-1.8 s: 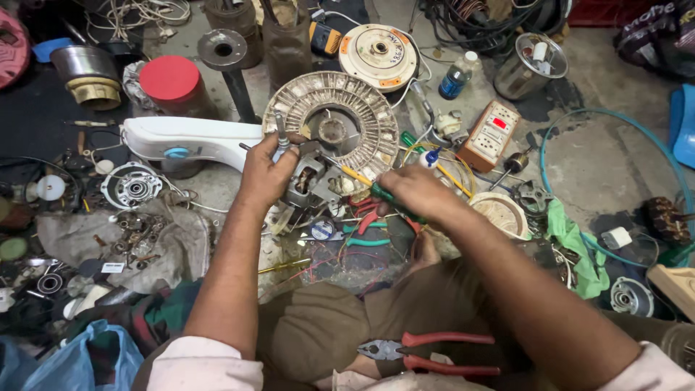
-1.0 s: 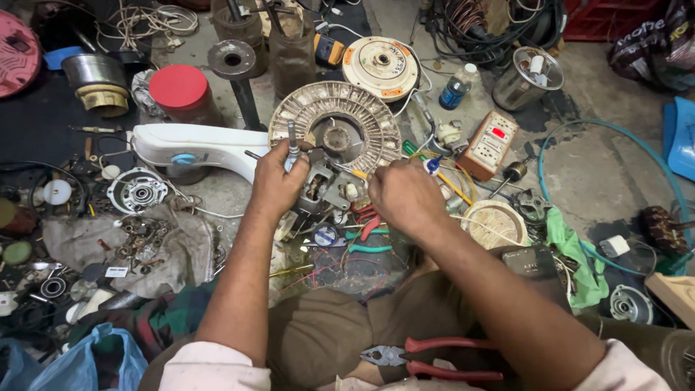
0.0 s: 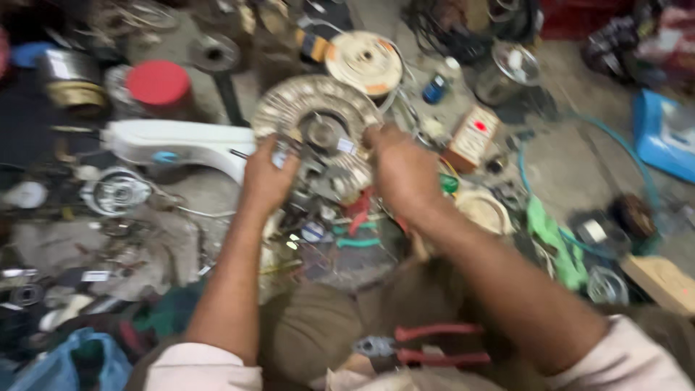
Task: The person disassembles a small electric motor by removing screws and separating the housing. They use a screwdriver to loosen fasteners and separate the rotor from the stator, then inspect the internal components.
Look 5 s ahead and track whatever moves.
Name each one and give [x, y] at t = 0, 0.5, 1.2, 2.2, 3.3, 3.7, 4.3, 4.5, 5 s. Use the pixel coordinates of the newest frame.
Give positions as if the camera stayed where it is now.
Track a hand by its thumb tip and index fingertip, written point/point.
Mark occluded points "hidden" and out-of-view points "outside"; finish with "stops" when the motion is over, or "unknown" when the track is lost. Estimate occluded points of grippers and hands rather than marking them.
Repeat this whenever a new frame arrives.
small grey electric motor with shaft: [309, 179] [279, 171] [283, 166] [294, 163] [296, 161] [296, 161] [297, 162] stops
green and yellow screwdriver: [467, 251] [580, 334] [450, 345] [359, 209] [357, 210] [356, 197] stops
left hand: [293, 154]/[273, 136] [262, 141]/[261, 136] [255, 135]/[256, 139] [270, 128]/[275, 148] [271, 127]/[275, 145] [271, 127]/[276, 146] stops
right hand: [382, 159]/[372, 144] [558, 308]/[550, 305] [455, 368]/[444, 338] [384, 224]/[383, 208] [380, 222]/[381, 207] [385, 190]/[395, 179] [383, 203]/[384, 184] [386, 207]/[387, 187] [390, 200]/[385, 183]

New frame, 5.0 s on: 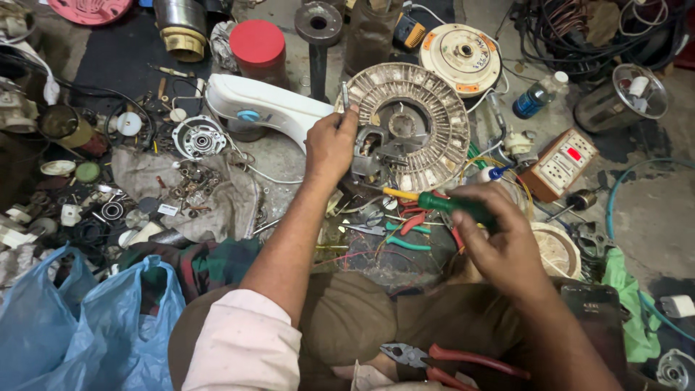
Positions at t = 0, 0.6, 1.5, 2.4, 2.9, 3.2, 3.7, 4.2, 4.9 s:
left hand: [354, 106]/[350, 124] [354, 106]/[349, 125] [354, 106]/[350, 127] [355, 107]/[350, 124] [368, 112]/[351, 127] [372, 120]/[350, 117] [362, 118]/[363, 115] stops

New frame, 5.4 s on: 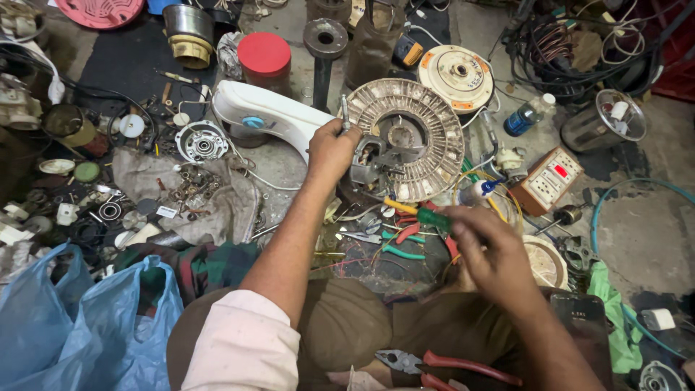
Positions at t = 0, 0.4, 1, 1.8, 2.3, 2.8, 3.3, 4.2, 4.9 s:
small grey electric motor with shaft: [367, 157] [365, 159] [366, 160] [366, 160] [365, 159] [361, 159] [361, 158] [331, 158] [356, 161]
green and yellow screwdriver: [419, 214] [416, 212] [418, 215] [415, 213] [417, 214] [411, 216] [412, 216] [393, 216] [447, 237]
left hand: [358, 127]/[356, 127] [355, 130]/[352, 131] [355, 131]/[353, 134] [356, 130]/[353, 132] [355, 128]/[354, 130] [352, 128]/[350, 130] [350, 128]/[347, 133] [322, 128]/[326, 129] [343, 128]/[342, 134]
right hand: [456, 225]/[446, 208] [449, 230]/[447, 209] [452, 227]/[449, 211] [449, 233]/[446, 214] [450, 232]/[450, 208] [446, 230]/[443, 215] [441, 237]/[447, 215] [420, 237]/[427, 217] [443, 205]/[450, 188]

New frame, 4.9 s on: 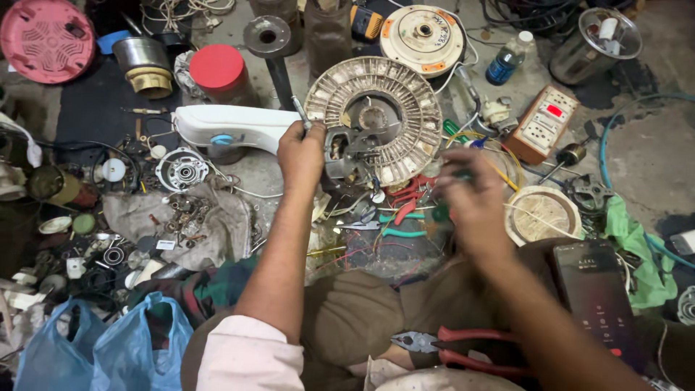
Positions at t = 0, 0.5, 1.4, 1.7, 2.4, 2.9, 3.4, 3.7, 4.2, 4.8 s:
small grey electric motor with shaft: [340, 152] [342, 151] [339, 152] [340, 160] [342, 169] [342, 170] [342, 170] [343, 172] [343, 170] [349, 170]
green and yellow screwdriver: [441, 211] hidden hidden [444, 222] [414, 189] [414, 183] [414, 183] [413, 186] [417, 179] [422, 182]
left hand: [319, 122]/[320, 128] [320, 122]/[320, 127] [319, 123]/[322, 128] [327, 127]/[329, 127] [335, 139]/[337, 134] [335, 139]/[338, 133] [336, 139]/[339, 134] [337, 139]/[340, 133] [338, 137]/[340, 132] [345, 137]/[346, 131]
right hand: [430, 179]/[434, 160] [348, 189]/[356, 181] [415, 177]/[420, 171] [456, 174]/[458, 157] [426, 205]/[423, 182] [424, 196]/[424, 178] [429, 199]/[426, 182] [432, 190]/[421, 181] [434, 196]/[441, 175] [425, 195]/[426, 174]

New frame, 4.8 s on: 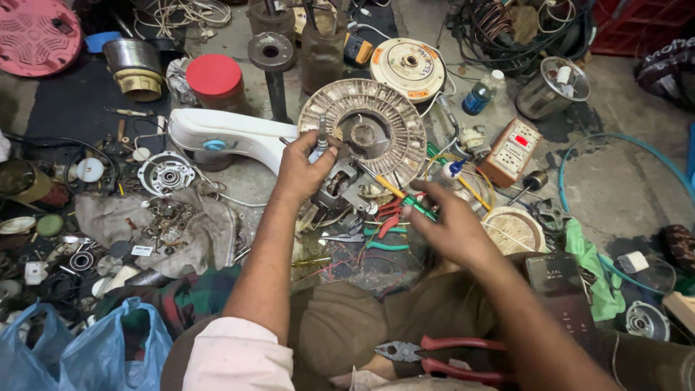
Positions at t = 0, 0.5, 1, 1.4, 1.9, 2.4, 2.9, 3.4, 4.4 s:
green and yellow screwdriver: [405, 198] [405, 187] [400, 188] [395, 185] [394, 182] [392, 180] [389, 178] hidden hidden
right hand: [410, 208]/[411, 189] [402, 194]/[410, 183] [394, 188]/[395, 171] [396, 188]/[393, 172] [396, 184]/[387, 171] [388, 184]/[388, 172] [386, 180]/[388, 168] [368, 166]/[374, 156] [376, 165]/[376, 162]

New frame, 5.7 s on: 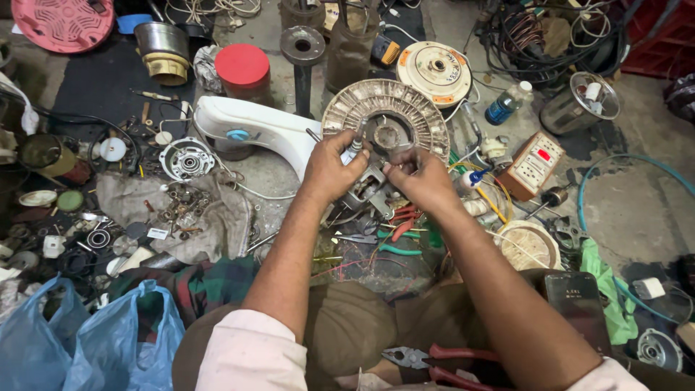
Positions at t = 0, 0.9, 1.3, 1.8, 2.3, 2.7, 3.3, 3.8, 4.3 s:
small grey electric motor with shaft: [365, 186] [364, 185] [363, 185] [364, 187] [363, 187] [360, 182] [355, 179] [348, 183] [328, 172]
long thin metal screw: hidden hidden [386, 164] [388, 165] [389, 170] [417, 183] [420, 186] [411, 183] [401, 181]
left hand: [366, 154]/[364, 146] [365, 155]/[362, 146] [365, 153]/[363, 145] [366, 155]/[363, 148] [365, 153]/[363, 145] [359, 150]/[359, 144] [349, 148]/[349, 145] [348, 145]/[344, 136] [323, 140]/[327, 134]
right hand: [389, 171]/[397, 169] [388, 174]/[395, 168] [389, 170]/[396, 170] [386, 170]/[396, 170] [388, 175]/[396, 177] [429, 186]/[434, 189] [421, 194]/[430, 196] [416, 184]/[431, 180] [445, 378]/[466, 317]

